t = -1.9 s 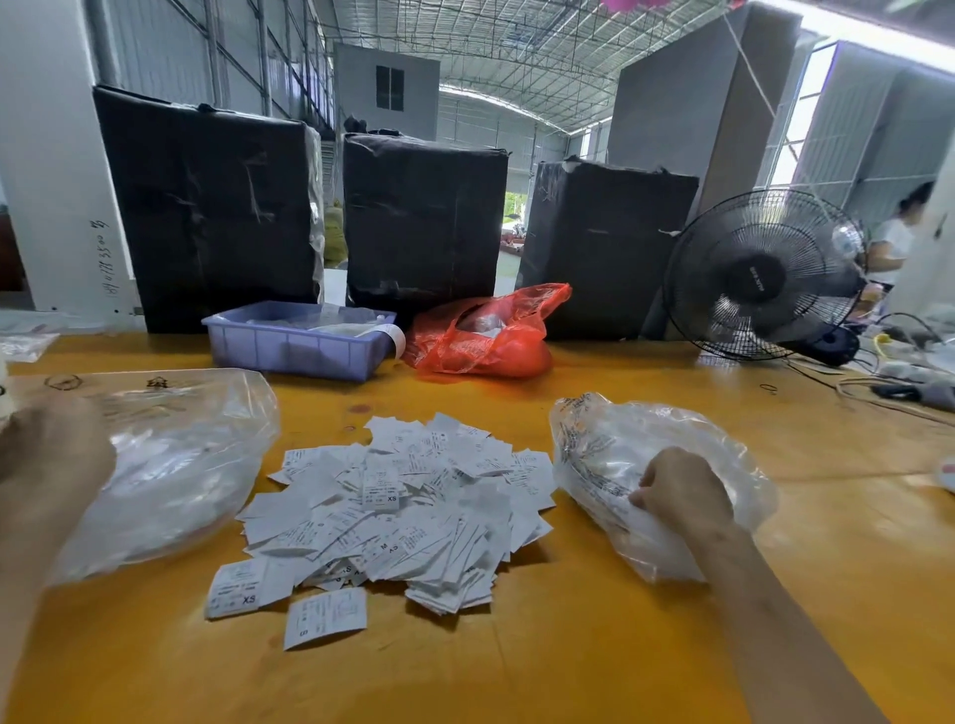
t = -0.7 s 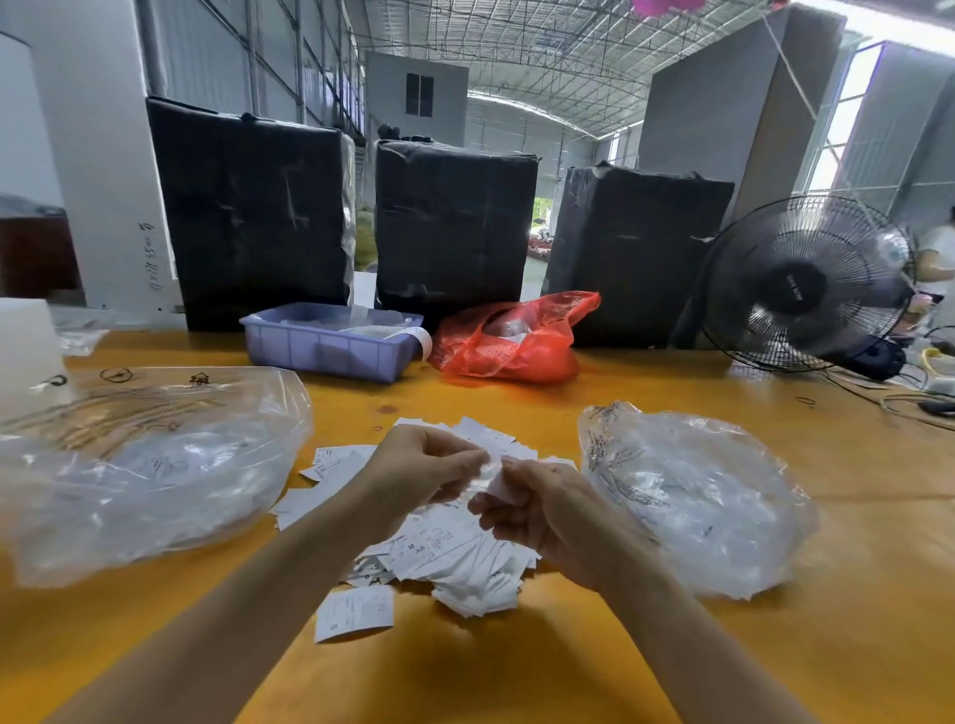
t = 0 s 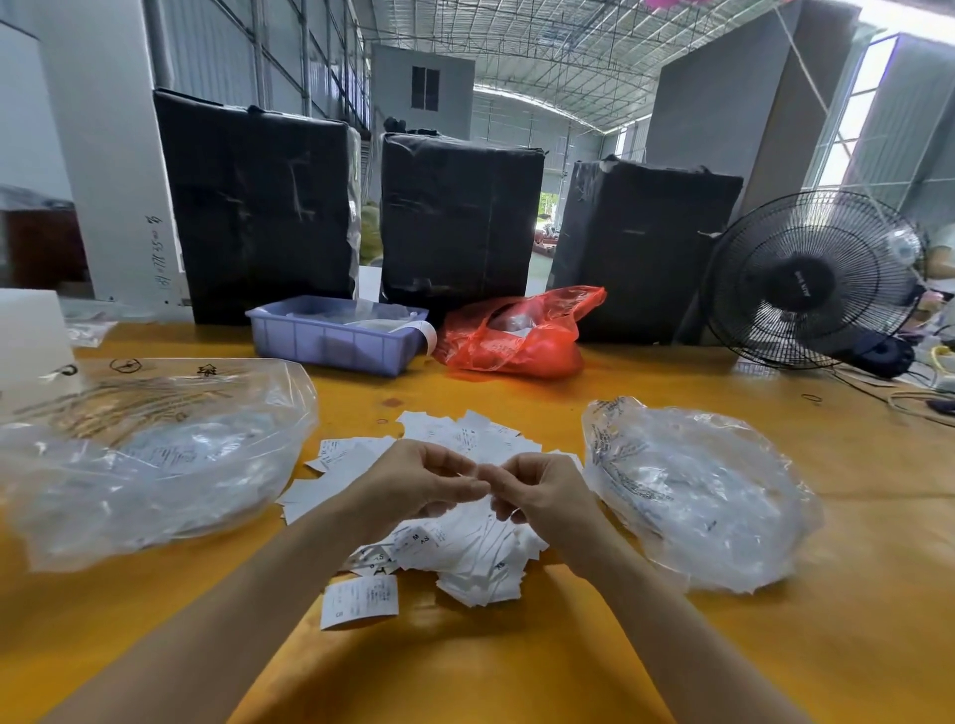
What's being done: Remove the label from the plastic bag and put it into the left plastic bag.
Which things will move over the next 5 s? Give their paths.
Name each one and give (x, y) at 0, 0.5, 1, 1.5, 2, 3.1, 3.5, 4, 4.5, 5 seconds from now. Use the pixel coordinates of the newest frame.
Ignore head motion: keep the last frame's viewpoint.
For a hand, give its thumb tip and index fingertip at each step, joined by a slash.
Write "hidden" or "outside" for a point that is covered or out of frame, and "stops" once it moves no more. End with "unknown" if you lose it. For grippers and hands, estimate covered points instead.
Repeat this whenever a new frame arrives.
small clear plastic pouch: (480, 490) (414, 457) (422, 466) (436, 485) (453, 485) (477, 495) stops
white printed label: hidden hidden hidden hidden (513, 500) (514, 445) (504, 449) (504, 452) (508, 442) (492, 466)
left hand: (490, 493)/(483, 483) (425, 439)/(407, 435) (437, 442)/(424, 450) (448, 466)/(436, 474) (464, 460)/(457, 466) (482, 491)/(475, 487) (487, 494)/(481, 489) (487, 489)/(476, 487) stops
right hand: (478, 464)/(485, 495) (392, 538)/(427, 521) (511, 520)/(503, 510) (468, 513)/(488, 509) (512, 481)/(512, 484) (518, 451)/(521, 432) (510, 455)/(509, 450) (512, 455)/(511, 456) (516, 443)/(517, 449) (500, 469)/(499, 475)

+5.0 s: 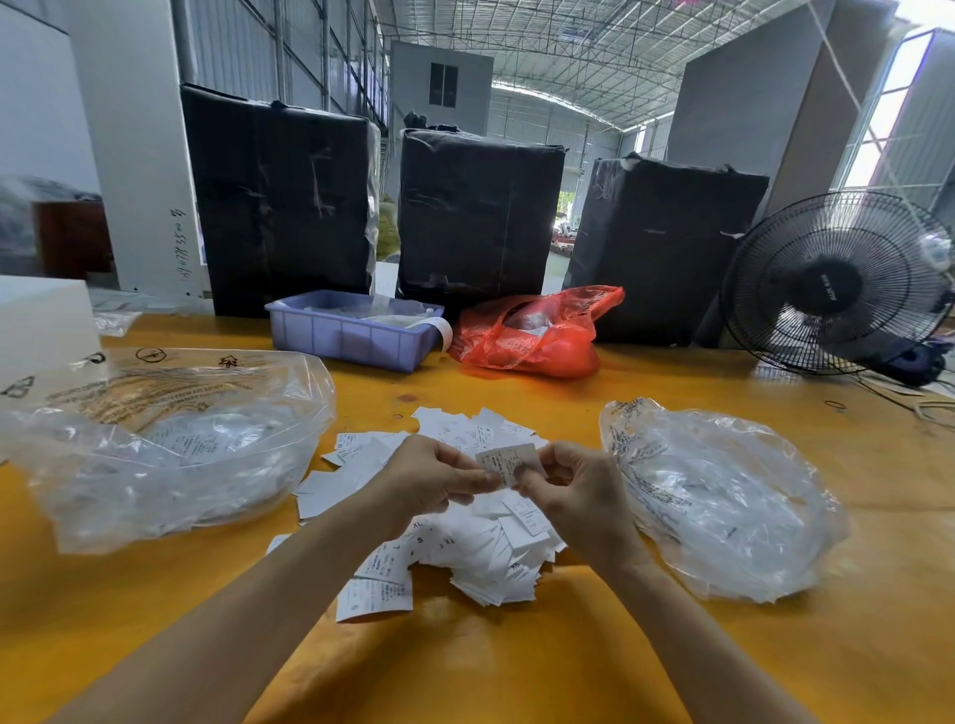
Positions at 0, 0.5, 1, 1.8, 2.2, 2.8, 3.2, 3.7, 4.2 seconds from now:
small clear plastic pouch: (497, 491) (494, 482) (498, 485) (497, 489) (498, 488) (493, 495) (484, 470) (498, 486) (447, 427)
white printed label: (509, 464) (537, 441) (525, 447) (522, 450) (512, 468) (493, 498) (484, 472) (498, 489) (447, 428)
left hand: (502, 484)/(488, 484) (498, 460)/(491, 474) (502, 473)/(496, 478) (500, 477)/(494, 480) (499, 476)/(490, 478) (508, 445)/(505, 482) (484, 416)/(495, 443) (498, 457)/(499, 473) (447, 420)/(443, 422)
right hand: (517, 467)/(516, 474) (541, 446)/(540, 445) (530, 450)/(530, 448) (529, 451)/(528, 454) (521, 477)/(522, 478) (500, 472)/(492, 472) (489, 481)/(497, 440) (514, 463)/(511, 461) (560, 451)/(555, 449)

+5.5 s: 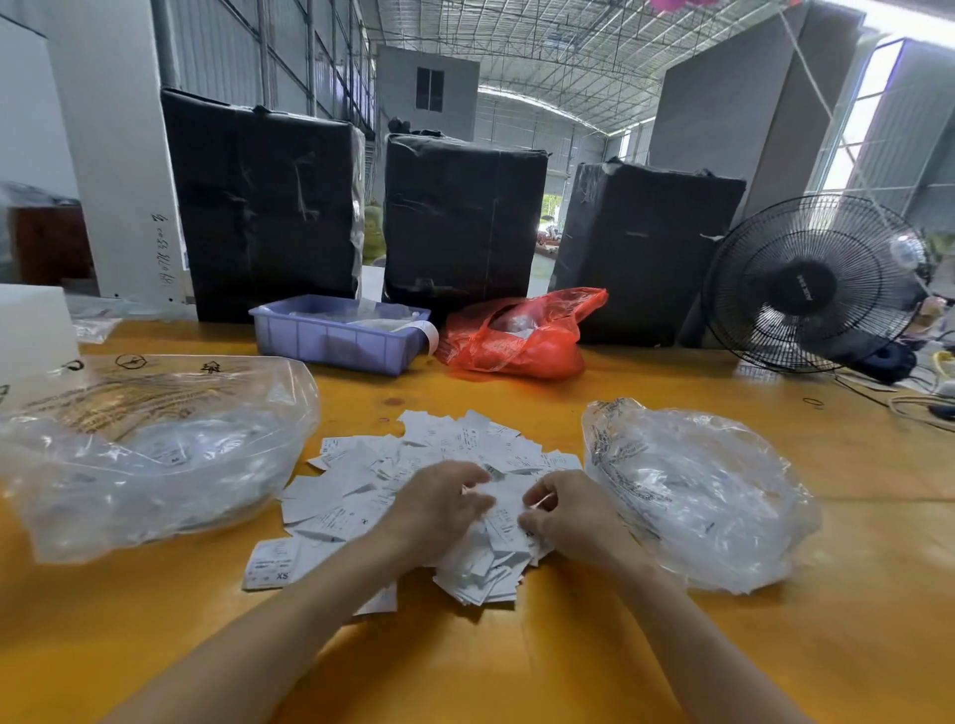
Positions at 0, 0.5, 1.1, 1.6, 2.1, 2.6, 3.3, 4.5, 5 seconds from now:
small clear plastic pouch: hidden hidden (662, 424) (523, 458) (514, 499) (483, 481) (461, 479) (472, 472) (497, 465)
white printed label: hidden hidden hidden hidden hidden hidden hidden (516, 502) (541, 475)
left hand: (494, 493)/(490, 472) (512, 511)/(507, 478) (493, 505)/(494, 494) (526, 442)/(513, 460) (508, 479)/(503, 488) (478, 471)/(479, 466) (472, 464)/(462, 447) (478, 409)/(476, 482) (502, 452)/(495, 489)
right hand: (515, 509)/(521, 500) (654, 494)/(679, 498) (662, 401)/(657, 406) (534, 431)/(528, 450) (501, 468)/(505, 462) (538, 460)/(527, 448) (687, 471)/(710, 489) (492, 468)/(490, 481) (536, 437)/(533, 448)

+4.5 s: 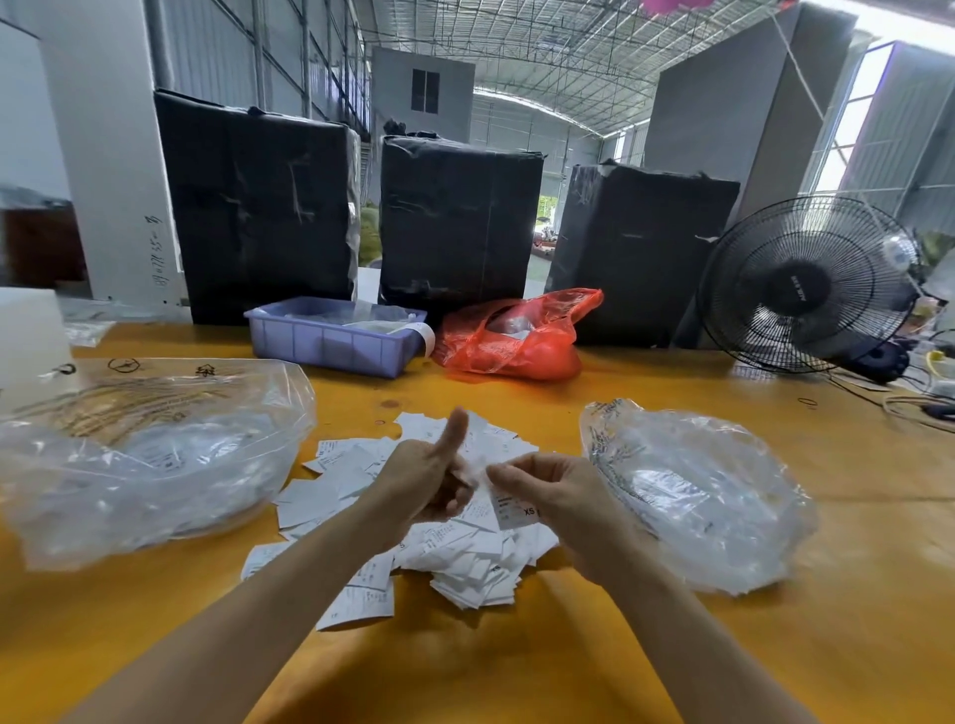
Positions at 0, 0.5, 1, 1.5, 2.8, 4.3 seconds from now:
small clear plastic pouch: (469, 475) (494, 468) (484, 462) (486, 468) (480, 486) (494, 479)
white printed label: (513, 505) (539, 477) (515, 498) (538, 464) (523, 473) (517, 446)
left hand: (475, 411)/(473, 485) (499, 454)/(492, 492) (490, 440)/(493, 444) (487, 454)/(485, 455) (486, 469)/(481, 475) (500, 470)/(494, 468)
right hand: (489, 471)/(487, 484) (533, 439)/(530, 450) (494, 461)/(498, 468) (532, 443)/(532, 434) (534, 469)/(534, 439) (528, 446)/(534, 448)

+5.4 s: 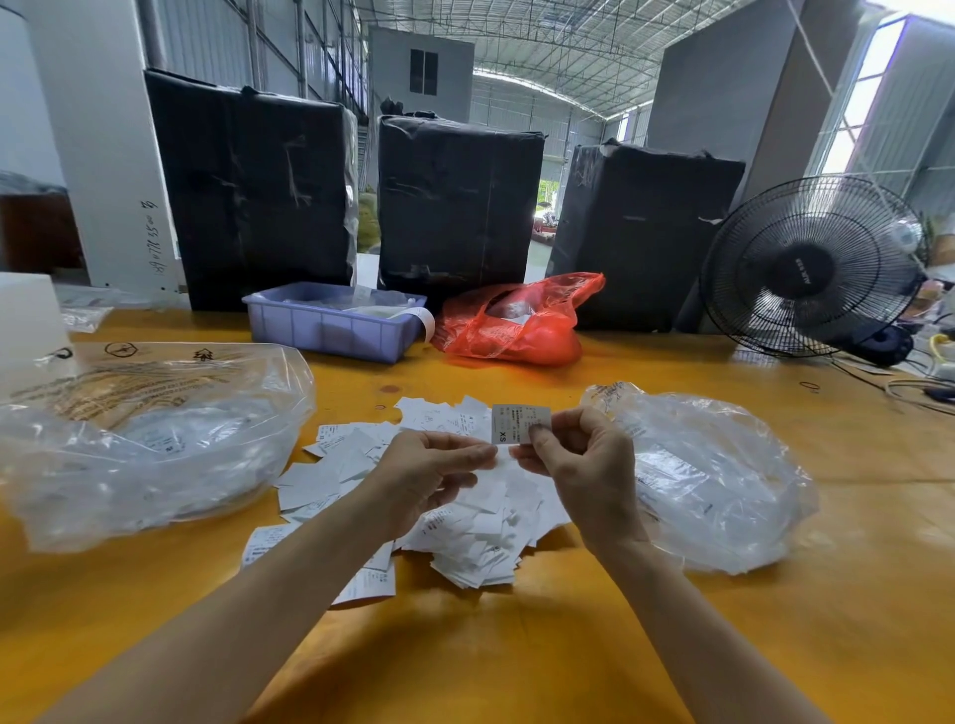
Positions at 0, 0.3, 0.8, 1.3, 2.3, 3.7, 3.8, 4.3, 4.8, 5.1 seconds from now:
white printed label: (521, 424) (514, 433) (496, 469) (489, 466) (537, 430) (533, 430) (534, 430) (528, 432) (524, 437) (515, 445)
right hand: (530, 426)/(537, 426) (509, 440)/(516, 434) (505, 454)/(490, 467) (494, 475)/(494, 424) (542, 423)/(555, 401) (522, 430)/(529, 421) (525, 430)/(530, 420) (520, 434)/(527, 423) (517, 437)/(524, 428) (508, 443)/(515, 435)

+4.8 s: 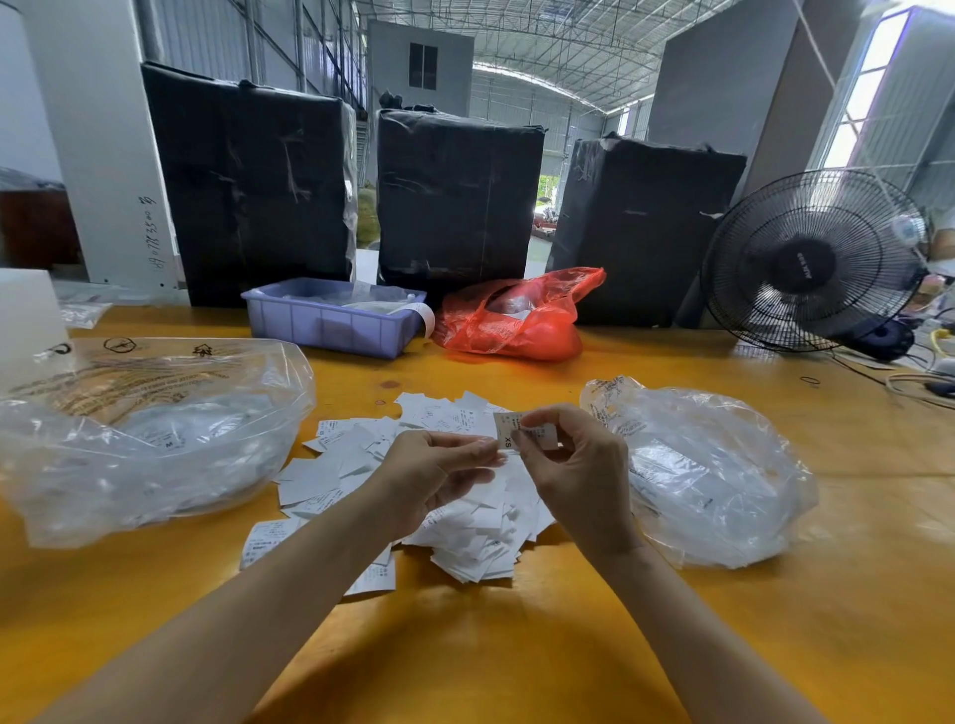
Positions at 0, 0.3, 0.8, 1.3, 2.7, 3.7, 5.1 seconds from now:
small clear plastic pouch: (497, 460) (491, 457) (491, 461) (487, 457) (490, 472) (488, 466) (485, 423)
white printed label: (524, 431) (515, 439) (506, 458) (535, 428) (498, 471) (488, 468) (485, 428)
left hand: (499, 447)/(501, 446) (495, 441)/(497, 441) (493, 434)/(494, 447) (489, 438)/(492, 449) (497, 448)/(496, 454) (488, 437)/(486, 448) (472, 416)/(471, 421)
right hand: (517, 431)/(524, 422) (508, 438)/(515, 430) (494, 462)/(507, 424) (529, 428)/(534, 424) (494, 477)/(507, 448) (499, 450)/(497, 418) (504, 446)/(508, 432)

